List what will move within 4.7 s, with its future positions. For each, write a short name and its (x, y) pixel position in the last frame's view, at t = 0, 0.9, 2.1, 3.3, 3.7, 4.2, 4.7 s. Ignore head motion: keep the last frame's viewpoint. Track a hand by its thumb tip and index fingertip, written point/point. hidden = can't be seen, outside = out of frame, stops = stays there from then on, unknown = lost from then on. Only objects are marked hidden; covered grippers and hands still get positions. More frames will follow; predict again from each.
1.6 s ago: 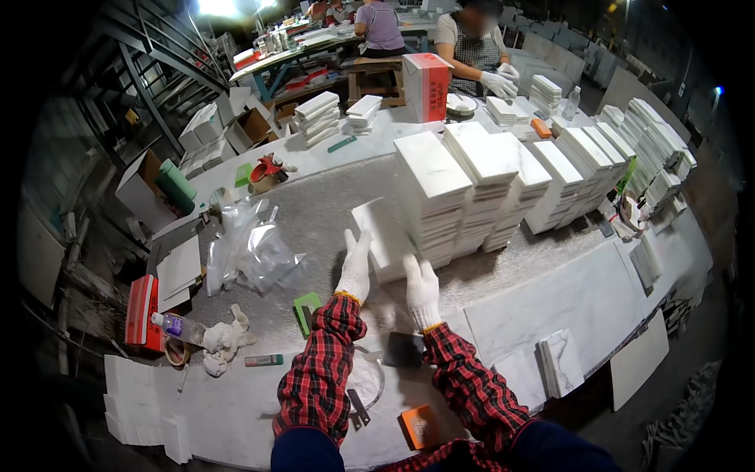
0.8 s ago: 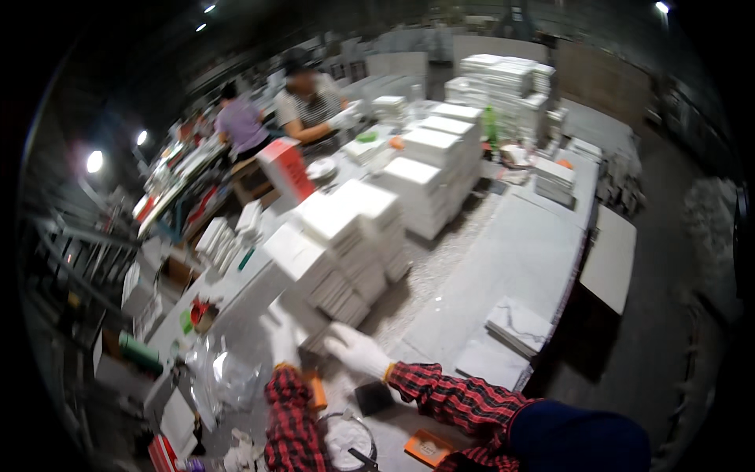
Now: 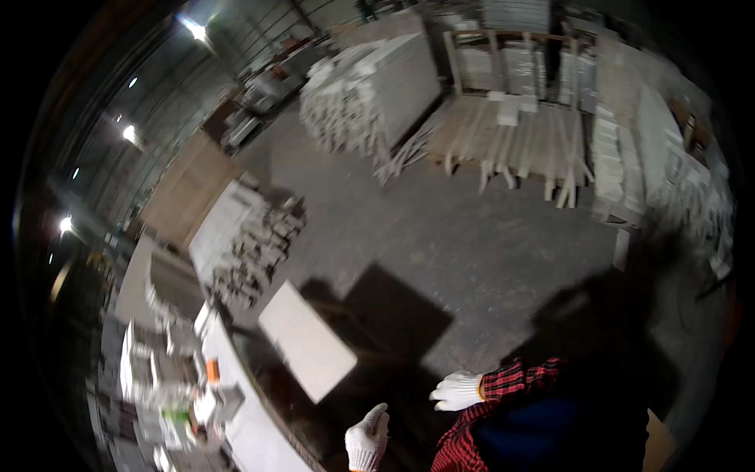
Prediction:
left hand: (383, 414)/(380, 403) (449, 232)/(449, 232) (502, 117)/(501, 122) (511, 124)/(512, 114) stops
right hand: (438, 408)/(440, 401) (572, 289)/(572, 296) (588, 167)/(587, 171) (538, 113)/(543, 106) (531, 113)/(531, 100) stops

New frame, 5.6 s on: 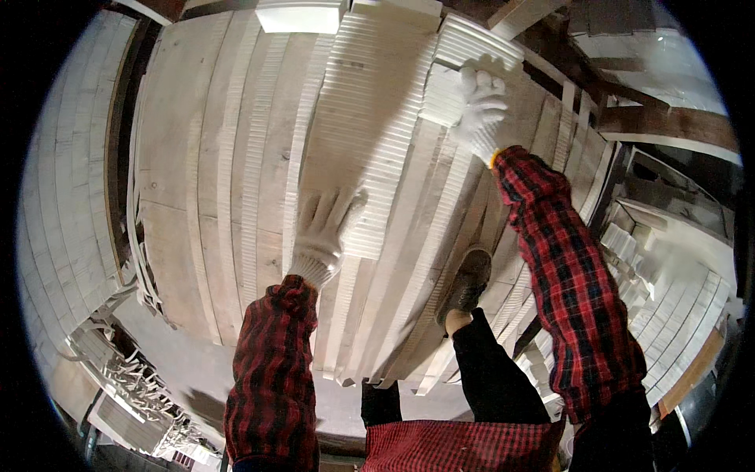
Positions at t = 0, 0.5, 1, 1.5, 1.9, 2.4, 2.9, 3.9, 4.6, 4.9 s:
stack of white marble tiles: (458, 98) (464, 199) (461, 203) (458, 201) (492, 247) outside outside outside outside outside
stack of white marble tiles: (340, 234) (340, 234) (341, 228) (344, 231) (338, 266) (297, 467) outside outside outside outside
left hand: (334, 228)/(353, 192) (333, 224)/(349, 193) (337, 223)/(355, 203) (329, 228)/(348, 207) (339, 260)/(329, 246) outside/(273, 440) outside outside outside outside
right hand: (460, 116)/(471, 74) (471, 216)/(481, 182) (465, 216)/(479, 179) (466, 215)/(478, 175) (494, 258)/(514, 228) outside outside outside outside outside

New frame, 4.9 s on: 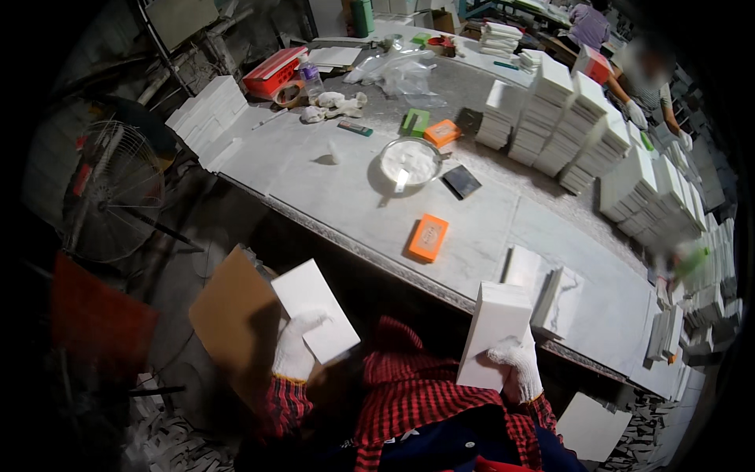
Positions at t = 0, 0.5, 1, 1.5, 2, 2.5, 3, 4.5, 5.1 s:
stack of white marble tiles: (495, 334) (335, 198) (291, 180) (284, 173) (292, 172) stops
stack of white marble tiles: (315, 310) (267, 178) (258, 171) (258, 166) (257, 158) stops
white marble tile with grey veins: hidden hidden hidden hidden hidden hidden hidden (288, 167) (258, 157)
left hand: (318, 318)/(313, 294) (266, 173)/(273, 167) (256, 164)/(265, 166) (254, 159)/(261, 157) (298, 180)/(287, 155) (307, 173)/(291, 182) (294, 177)/(283, 155) (296, 195)/(271, 154) (242, 182)/(244, 162)
right hand: (497, 352)/(500, 312) (325, 200)/(349, 181) (283, 167)/(305, 177) (279, 163)/(295, 164) (311, 209)/(324, 195) (343, 219)/(339, 211) (330, 221)/(332, 215) (308, 213)/(315, 208) (313, 225)/(316, 218)

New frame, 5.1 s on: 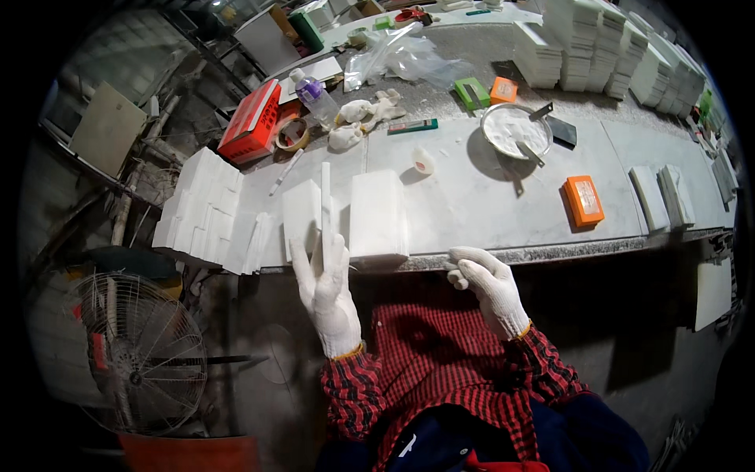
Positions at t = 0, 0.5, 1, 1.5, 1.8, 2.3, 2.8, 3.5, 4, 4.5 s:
white marble tile with grey veins: (327, 216) (511, 272) (462, 297) (461, 289) (469, 285) (575, 242) (637, 217) (608, 196) (619, 210) (593, 223)
left hand: (335, 264)/(301, 236) (495, 293)/(482, 245) (426, 272)/(461, 258) (408, 277)/(458, 253) (413, 281)/(463, 255) (445, 282)/(470, 254) (466, 279)/(476, 257) (482, 285)/(490, 262) (495, 286)/(500, 264) (526, 281)/(526, 252)
right hand: (464, 262)/(452, 252) (536, 256)/(509, 253) (493, 294)/(475, 294) (476, 339)/(501, 280) (467, 335)/(496, 280) (562, 286)/(599, 248) (625, 246)/(656, 222) (604, 224)/(627, 201) (608, 245)/(644, 223) (585, 260)/(618, 233)

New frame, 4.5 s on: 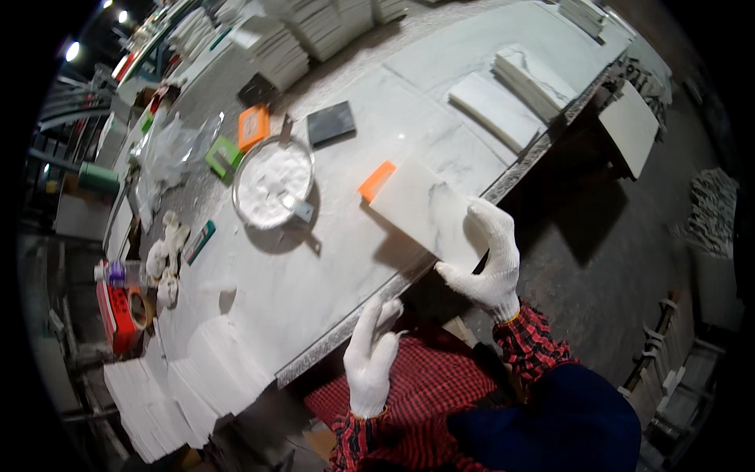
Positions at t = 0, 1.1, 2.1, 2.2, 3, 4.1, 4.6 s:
white marble tile with grey veins: (429, 216) (332, 339) (330, 358) (334, 353) (357, 322) (348, 317) (351, 310)
left hand: (387, 336)/(372, 298) (304, 382)/(311, 340) (308, 387)/(317, 346) (314, 382)/(323, 344) (375, 355)/(378, 326) (370, 346)/(375, 320) (371, 341)/(375, 316)
right hand: (446, 263)/(470, 208) (344, 316)/(337, 297) (346, 347)/(336, 322) (348, 342)/(341, 318) (360, 307)/(349, 270) (375, 333)/(365, 296) (395, 339)/(391, 302)

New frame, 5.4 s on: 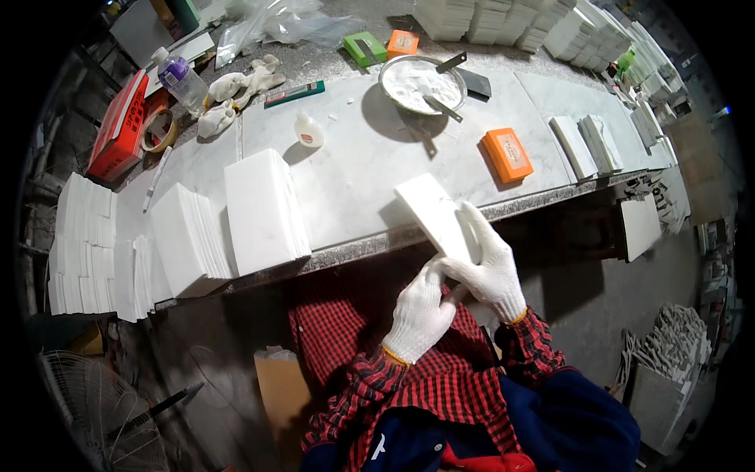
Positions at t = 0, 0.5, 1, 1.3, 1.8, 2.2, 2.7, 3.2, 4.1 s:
white marble tile with grey veins: (439, 221) (545, 153) stops
plain white marble tile: (260, 211) (260, 211) (260, 211) (263, 211) (403, 242) (425, 254) (383, 260) (407, 291) (440, 266)
left hand: (455, 288)/(447, 262) (291, 269)/(251, 236) (281, 243)/(220, 223) (268, 246)/(204, 231) (412, 292)/(355, 246) (403, 282)/(402, 241) (375, 297)/(356, 249) (374, 310)/(390, 277) (383, 319)/(414, 274)
right hand: (441, 262)/(469, 205) (540, 181)/(567, 150) (540, 184)/(567, 164) (507, 246)/(527, 221) (436, 208)/(414, 196) (454, 205)/(424, 207) (431, 321)/(426, 276) (409, 340)/(455, 271) (460, 304)/(432, 259)

